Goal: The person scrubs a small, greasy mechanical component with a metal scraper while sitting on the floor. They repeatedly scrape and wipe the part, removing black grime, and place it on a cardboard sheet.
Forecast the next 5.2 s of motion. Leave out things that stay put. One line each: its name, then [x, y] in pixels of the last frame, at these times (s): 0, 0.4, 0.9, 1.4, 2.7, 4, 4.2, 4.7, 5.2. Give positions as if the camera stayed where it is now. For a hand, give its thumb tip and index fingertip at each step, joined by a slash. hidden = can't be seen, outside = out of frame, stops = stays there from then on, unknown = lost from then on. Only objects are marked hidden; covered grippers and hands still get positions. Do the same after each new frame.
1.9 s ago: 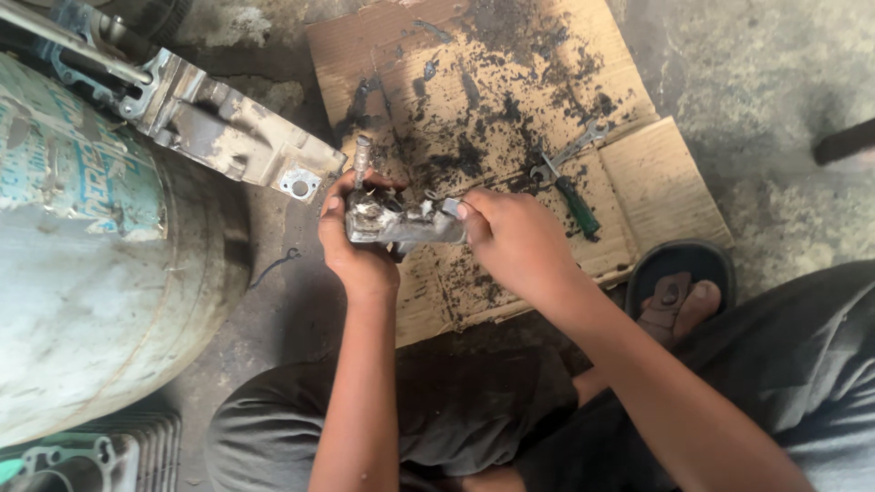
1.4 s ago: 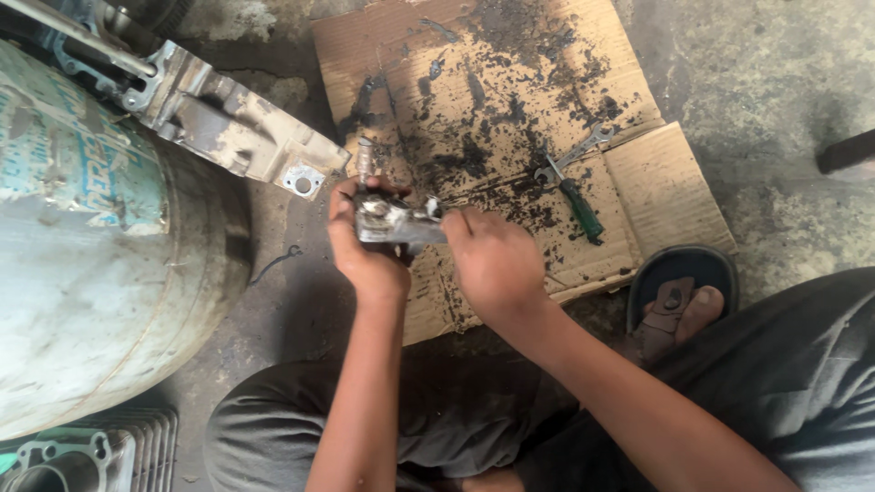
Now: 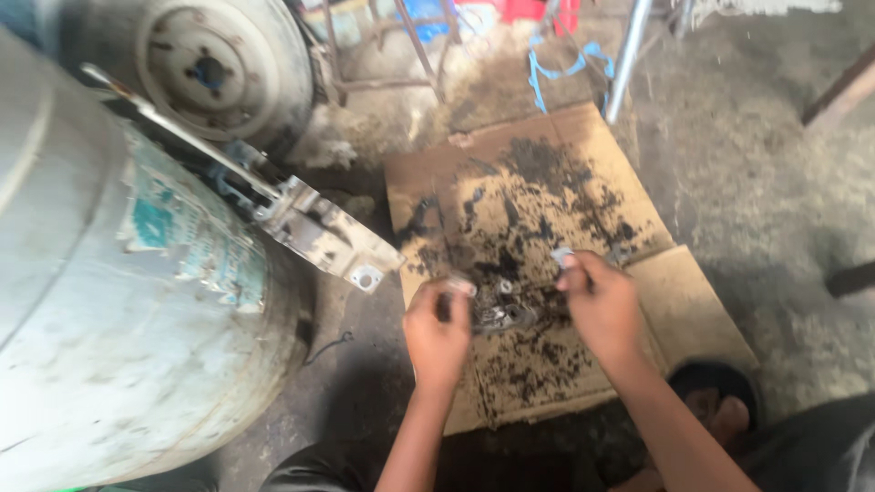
greasy metal mechanical component: [495, 309] [454, 278] [389, 268] [418, 320] [484, 279] [490, 282] [489, 283] [500, 286] [505, 291]
flat metal scraper: [565, 260] [562, 239] [565, 240] [513, 279] [500, 296] [506, 300] [509, 291] [524, 282] [521, 290]
left hand: [465, 286]/[450, 282] [431, 281]/[427, 280] [365, 266]/[361, 263] [394, 274]/[390, 270] [448, 292]/[448, 280] [449, 291]/[456, 278] [448, 290]/[454, 277] [465, 295]/[468, 277] [471, 296]/[471, 282]
right hand: [573, 266]/[565, 259] [568, 238]/[557, 248] [572, 241]/[562, 246] [515, 281]/[516, 279] [505, 294]/[517, 306] [508, 300]/[509, 322] [512, 295]/[515, 314] [531, 288]/[541, 297] [531, 304]/[540, 304]

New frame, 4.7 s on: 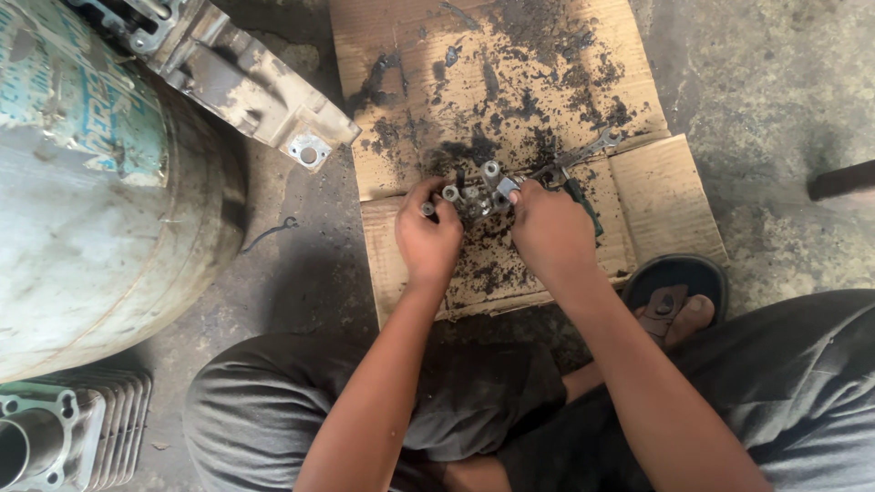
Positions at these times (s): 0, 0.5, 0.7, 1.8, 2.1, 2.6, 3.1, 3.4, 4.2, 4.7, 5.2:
greasy metal mechanical component: [480, 194] [485, 200] [484, 194] [504, 192] [502, 190] [503, 189] [498, 192] [498, 184] stops
flat metal scraper: [509, 190] [504, 200] [506, 193] [512, 199] [515, 199] [517, 183] [515, 181] [529, 169] [596, 246] stops
left hand: [438, 203]/[442, 182] [445, 204]/[446, 188] [451, 206]/[441, 183] [484, 253]/[482, 186] [478, 250]/[487, 189] [474, 245]/[482, 185] [464, 231]/[476, 185] [463, 228]/[475, 181] [467, 234]/[480, 182] [483, 253]/[483, 185] [481, 250]/[483, 186]
right hand: [516, 197]/[526, 209] [513, 216]/[523, 217] [512, 206]/[523, 217] [518, 199]/[532, 210] [521, 205]/[531, 216] [526, 193]/[525, 192] [521, 186]/[523, 202] [526, 183]/[521, 199] [511, 212]/[511, 204] [509, 209]/[508, 199] [510, 204]/[513, 197]

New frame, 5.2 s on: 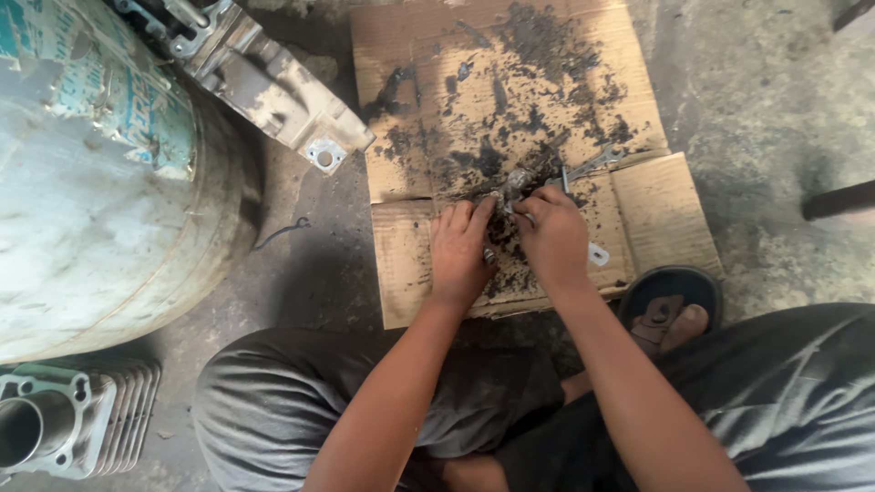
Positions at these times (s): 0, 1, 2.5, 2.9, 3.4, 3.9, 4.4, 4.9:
greasy metal mechanical component: [509, 195] [510, 194] [504, 195] [505, 192] [484, 219] [505, 237] [505, 237] [511, 230]
flat metal scraper: [596, 253] hidden [512, 208] [522, 197] [553, 230] [602, 187] [527, 253] [505, 262]
left hand: [488, 259]/[493, 198] [489, 261]/[492, 199] [484, 251]/[491, 201] [482, 259]/[483, 200] [446, 242]/[441, 218] [452, 274]/[440, 245] [427, 257]/[437, 232] [478, 278]/[471, 233]
right hand: [518, 216]/[520, 209] [524, 202]/[540, 217] [518, 202]/[525, 221] [530, 188]/[521, 211] [558, 185]/[541, 198] [587, 171]/[565, 138] [557, 286]/[541, 249] [515, 274]/[522, 277]

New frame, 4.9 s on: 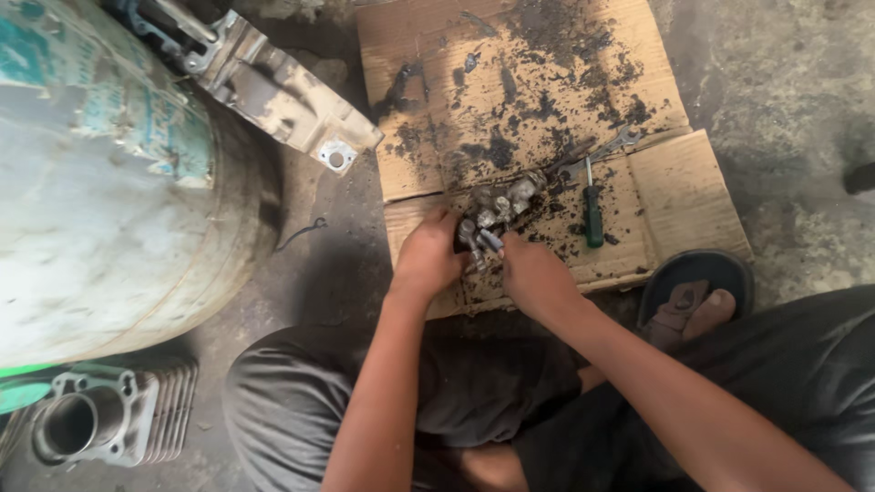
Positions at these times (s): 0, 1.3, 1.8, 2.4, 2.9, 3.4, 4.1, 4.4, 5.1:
flat metal scraper: [494, 242] [486, 235] [527, 309] [514, 263] [503, 223] [499, 226] [514, 210] stops
right hand: [504, 254]/[512, 256] [507, 260]/[507, 250] [492, 276]/[484, 264] [571, 212]/[563, 205] [512, 225]/[526, 243] [505, 227]/[516, 246] [521, 216]/[524, 239] [505, 220]/[511, 234] [516, 223]/[513, 246]

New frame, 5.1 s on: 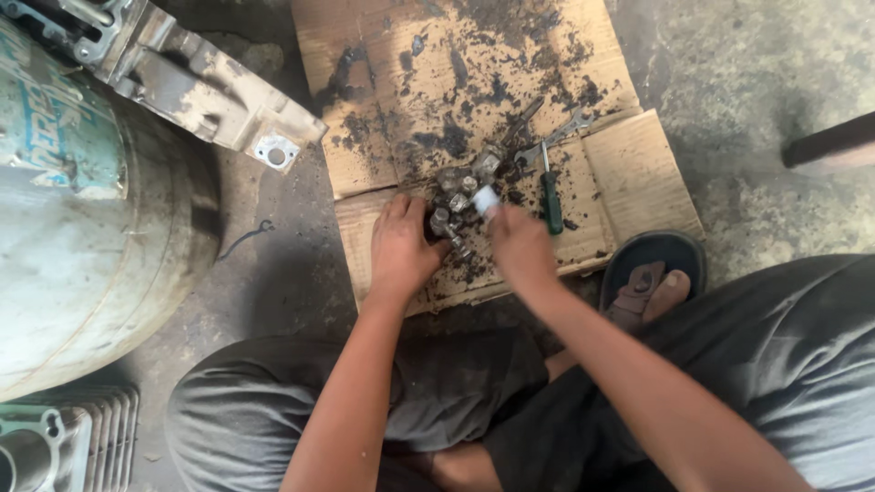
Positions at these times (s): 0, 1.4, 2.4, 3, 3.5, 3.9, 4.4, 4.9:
flat metal scraper: [487, 202] [469, 230] [464, 231] [482, 230] [471, 217] stops
right hand: [494, 217]/[493, 241] [485, 243]/[474, 225] [480, 238]/[468, 226] [502, 245]/[484, 230] [480, 230]/[480, 226] [487, 238]/[477, 225] [482, 234]/[476, 229] [480, 239]/[471, 230]

